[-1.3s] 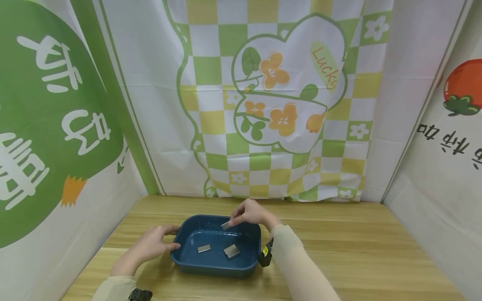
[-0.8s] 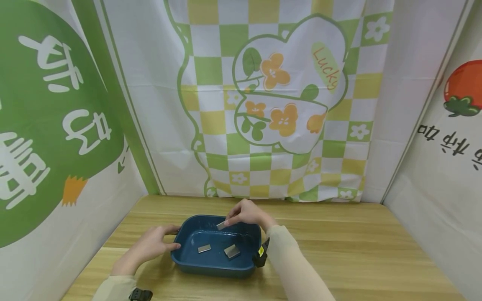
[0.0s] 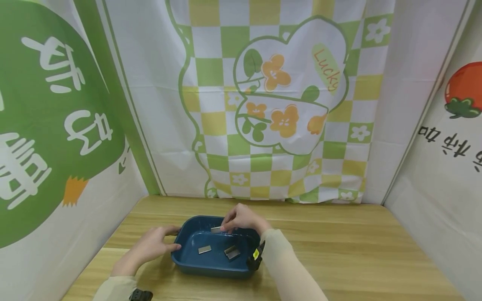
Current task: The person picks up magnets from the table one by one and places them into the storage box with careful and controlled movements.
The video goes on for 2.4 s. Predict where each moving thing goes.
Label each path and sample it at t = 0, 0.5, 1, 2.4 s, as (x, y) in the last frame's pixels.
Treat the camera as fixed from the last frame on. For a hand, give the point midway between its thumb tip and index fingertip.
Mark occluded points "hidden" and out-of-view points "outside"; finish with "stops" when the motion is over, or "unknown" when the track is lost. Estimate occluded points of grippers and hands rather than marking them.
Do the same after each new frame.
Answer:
small silver rectangular magnet: (216, 229) (219, 253) stops
right hand: (216, 227) (216, 230) (220, 221) (244, 221)

